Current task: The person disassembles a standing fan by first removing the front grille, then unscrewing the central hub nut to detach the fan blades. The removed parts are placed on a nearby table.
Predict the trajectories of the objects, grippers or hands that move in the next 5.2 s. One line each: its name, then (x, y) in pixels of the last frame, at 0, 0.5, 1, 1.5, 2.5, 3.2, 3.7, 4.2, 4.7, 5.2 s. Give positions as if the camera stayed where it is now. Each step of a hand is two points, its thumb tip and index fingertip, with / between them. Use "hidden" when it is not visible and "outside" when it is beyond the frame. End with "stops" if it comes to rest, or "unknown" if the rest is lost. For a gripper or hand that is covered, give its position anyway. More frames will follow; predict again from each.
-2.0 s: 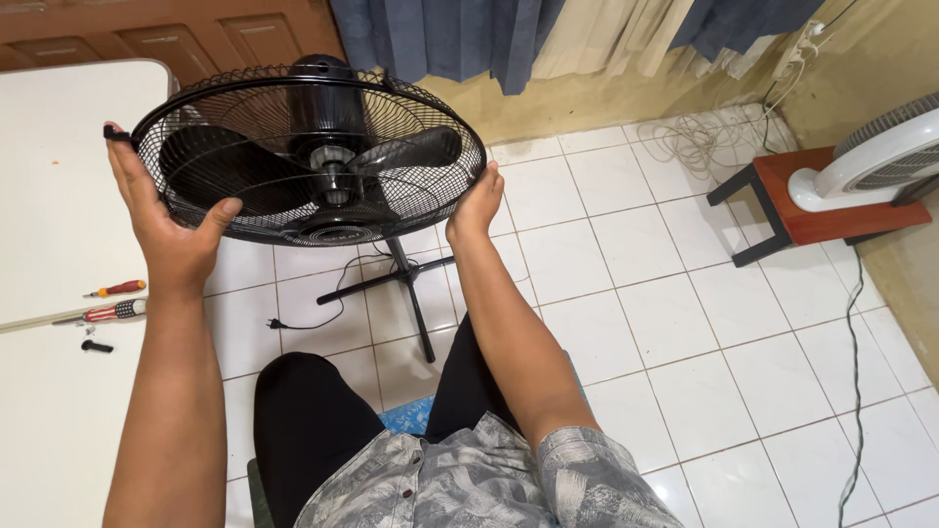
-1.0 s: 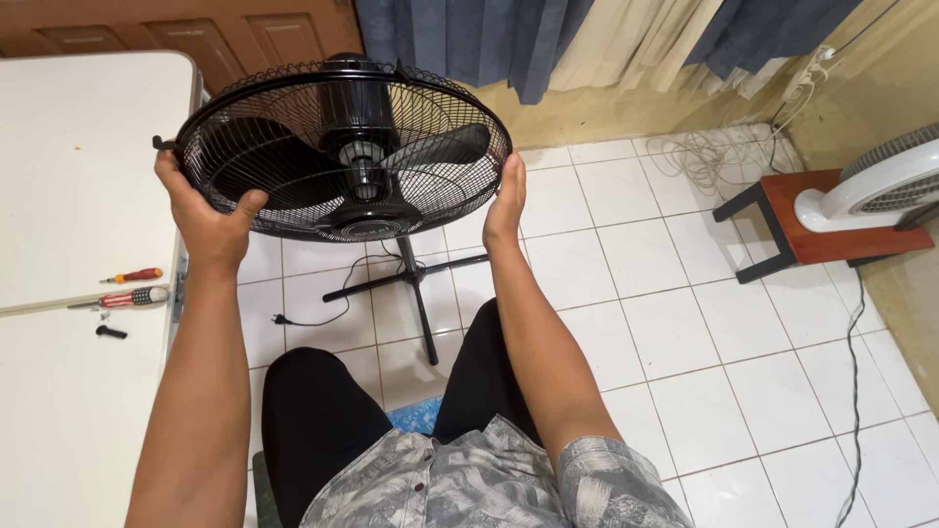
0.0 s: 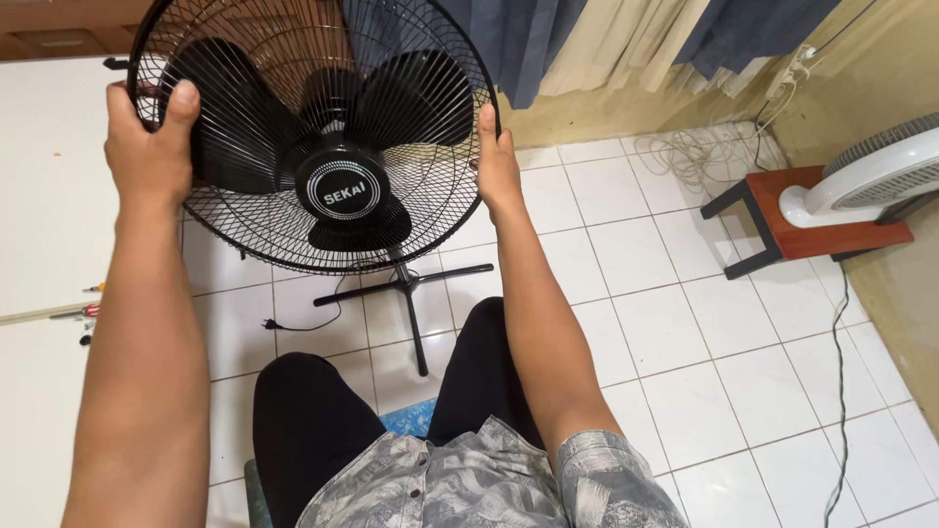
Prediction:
black front fan grille with SEKAI badge: (340, 185) (339, 180) (320, 182) (322, 180) (342, 167) (319, 177) (318, 178) (314, 181) (337, 179) (339, 177)
left hand: (193, 94)/(157, 98) (202, 113)/(143, 89) (231, 198)/(166, 173) (248, 217)/(223, 216) (336, 231)/(303, 237) (318, 238)/(292, 242) (319, 239)/(293, 243) (317, 239)/(292, 244) (329, 242)/(298, 244) (330, 241)/(299, 246)
right hand: (489, 111)/(494, 123) (489, 107)/(490, 125) (486, 115)/(477, 122) (490, 116)/(465, 137) (449, 228)/(393, 243) (498, 160)/(489, 148) (504, 118)/(482, 122) (520, 127)/(507, 148) (510, 144)/(492, 165) (510, 142)/(497, 173)

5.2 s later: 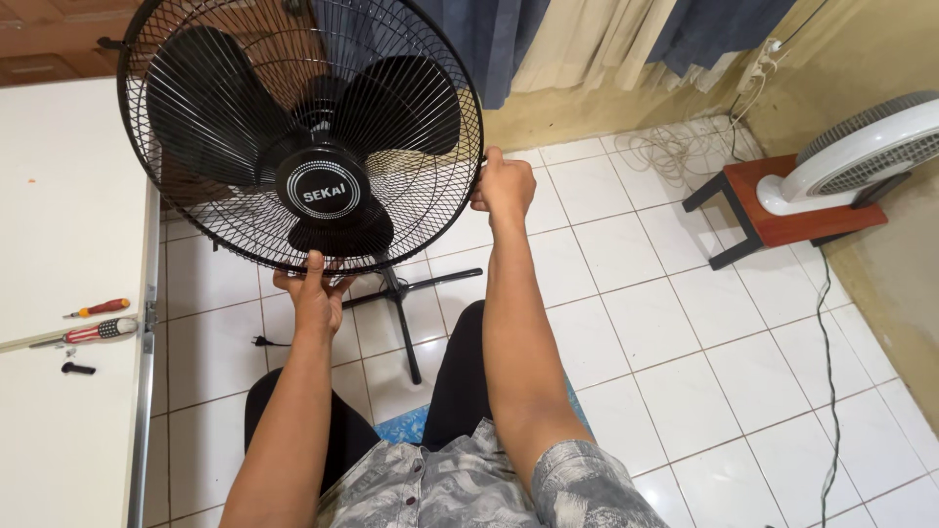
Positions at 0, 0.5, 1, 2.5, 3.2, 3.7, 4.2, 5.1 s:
black front fan grille with SEKAI badge: (323, 188) (326, 190) (333, 186) (332, 181) (343, 213) (330, 224) (323, 231) (179, 304)
black standing fan with rear grille: (318, 117) (322, 119) (325, 117) (329, 113) (345, 111) stops
left hand: (317, 252)/(286, 258) (320, 253)/(289, 260) (322, 250)/(287, 258) (225, 191)/(140, 154) (236, 218)/(159, 189) (157, 235)/(161, 238) (117, 264)/(171, 268) outside
right hand: (492, 146)/(480, 177) (493, 147)/(478, 175) (479, 164)/(470, 164) (421, 189)/(470, 172) (433, 205)/(477, 190) (436, 205)/(474, 187) (464, 170)/(470, 192) (342, 182)/(340, 207)

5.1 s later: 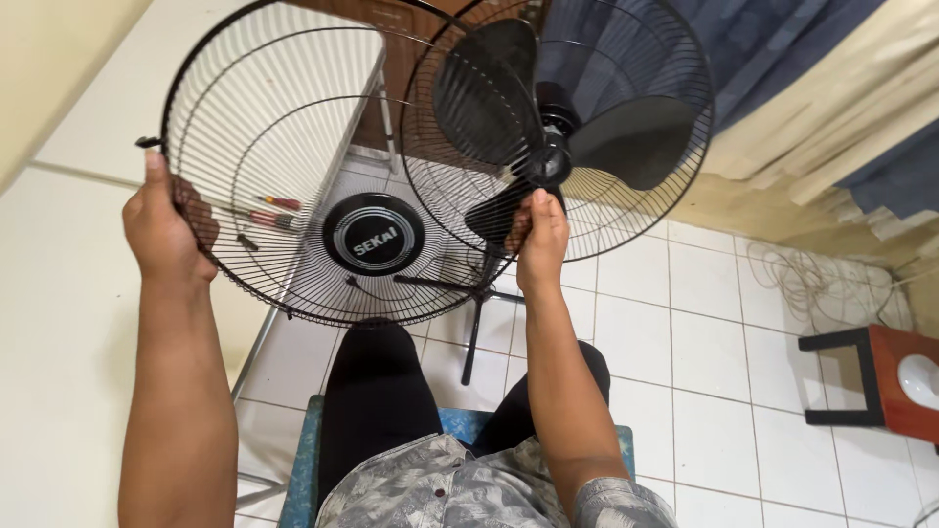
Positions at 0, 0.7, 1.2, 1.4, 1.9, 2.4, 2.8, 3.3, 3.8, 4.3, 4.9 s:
black front fan grille with SEKAI badge: (373, 235) (271, 217) (242, 192) (229, 191) (221, 157) (232, 128) (237, 113) (231, 85) (223, 79) (211, 70) (198, 65)
left hand: (146, 158)/(182, 195) (91, 270)/(142, 289) (53, 265)/(96, 257) (56, 258)/(96, 266) (67, 211)/(106, 216) (94, 160)/(124, 168) (106, 129)/(119, 133) (149, 105)/(124, 115) (148, 96)/(137, 109) (152, 94)/(128, 101) (170, 94)/(122, 84)
right hand: (543, 190)/(527, 210) (443, 210)/(426, 240) (395, 173)/(383, 208) (367, 171)/(355, 194) (334, 143)/(326, 146) (337, 106)/(328, 118) (334, 94)/(325, 107) (319, 68)/(306, 79) (306, 60)/(304, 84) (274, 48)/(293, 71) (244, 60)/(286, 74)

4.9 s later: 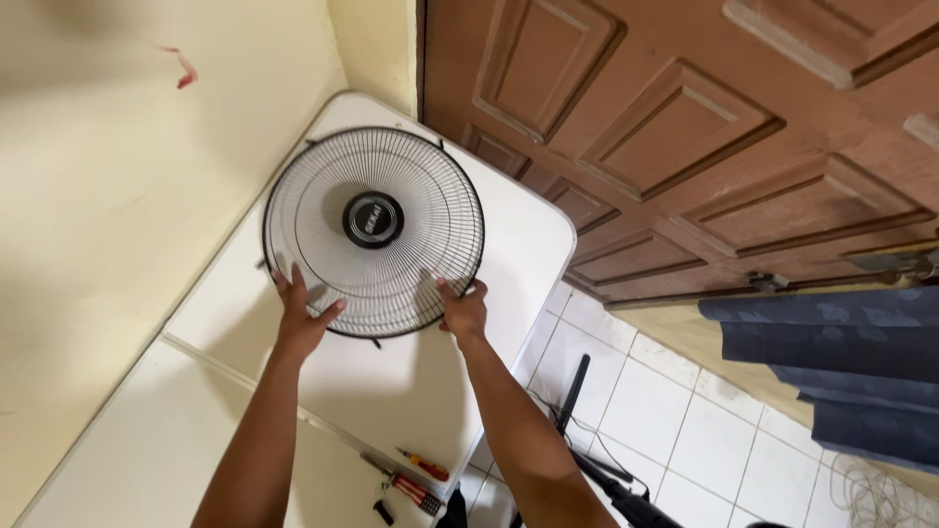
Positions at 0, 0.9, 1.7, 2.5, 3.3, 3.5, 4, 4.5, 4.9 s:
black front fan grille with SEKAI badge: (373, 220) (368, 211) (356, 203) (374, 199) stops
black standing fan with rear grille: (624, 499) (624, 499) (624, 499) (624, 499) (624, 499) (624, 499) (624, 499) (624, 499) outside
left hand: (341, 295)/(289, 261) (365, 351)/(344, 312) (361, 357)/(342, 320) (375, 473)/(354, 428) outside/(405, 511) outside outside outside outside
right hand: (438, 281)/(473, 284) (404, 335)/(440, 286) (405, 335)/(440, 296) (444, 462)/(472, 418) outside/(478, 521) outside outside outside outside

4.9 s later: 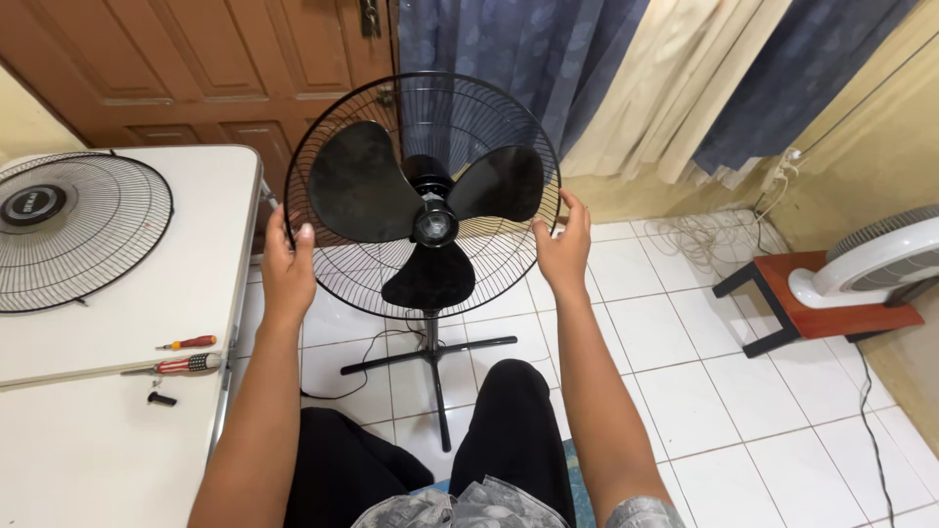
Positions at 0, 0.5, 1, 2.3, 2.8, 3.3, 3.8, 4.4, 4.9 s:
left hand: (310, 228)/(281, 201) (308, 254)/(299, 221) (321, 263)/(308, 240) (363, 280)/(302, 260) (421, 243)/(408, 223) (415, 241)/(403, 243) (416, 235)/(409, 233) (411, 228)/(406, 244) (414, 225)/(409, 243)
right hand: (537, 221)/(561, 191) (558, 233)/(565, 204) (555, 241)/(571, 208) (477, 253)/(481, 231) (493, 231)/(498, 208) (518, 246)/(549, 212) (432, 241)/(444, 222) stops

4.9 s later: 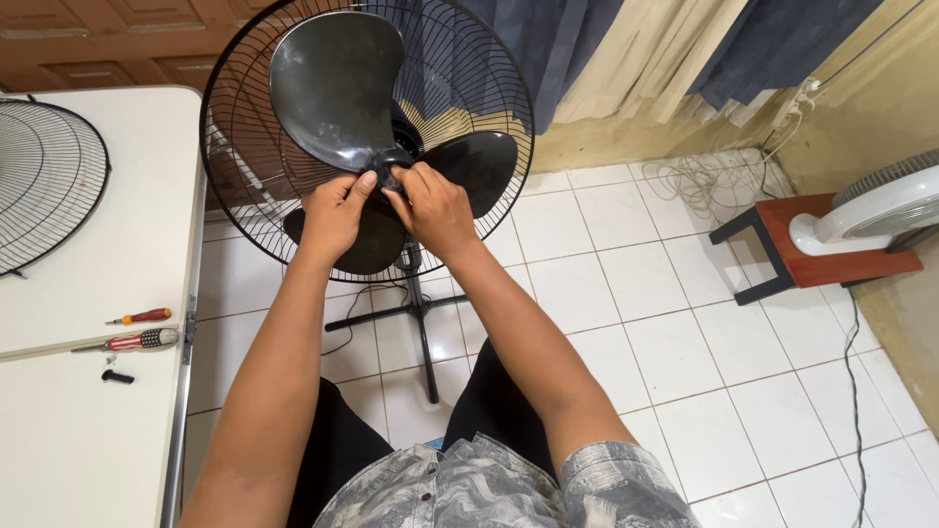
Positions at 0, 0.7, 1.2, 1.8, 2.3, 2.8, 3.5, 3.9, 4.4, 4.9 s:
left hand: (373, 174)/(370, 194) (374, 177)/(370, 199) (367, 174)/(366, 192) (369, 182)/(374, 184) (367, 171)/(370, 215) (367, 170)/(366, 213) (366, 171)/(376, 193) (363, 173)/(372, 185) stops
right hand: (386, 189)/(397, 171) (388, 194)/(403, 186) (399, 197)/(423, 201) (402, 200)/(415, 194) (383, 190)/(410, 194) (391, 194)/(405, 188) (390, 190)/(414, 186) (388, 184)/(410, 180) (392, 186)/(409, 171) (396, 191)/(406, 184)

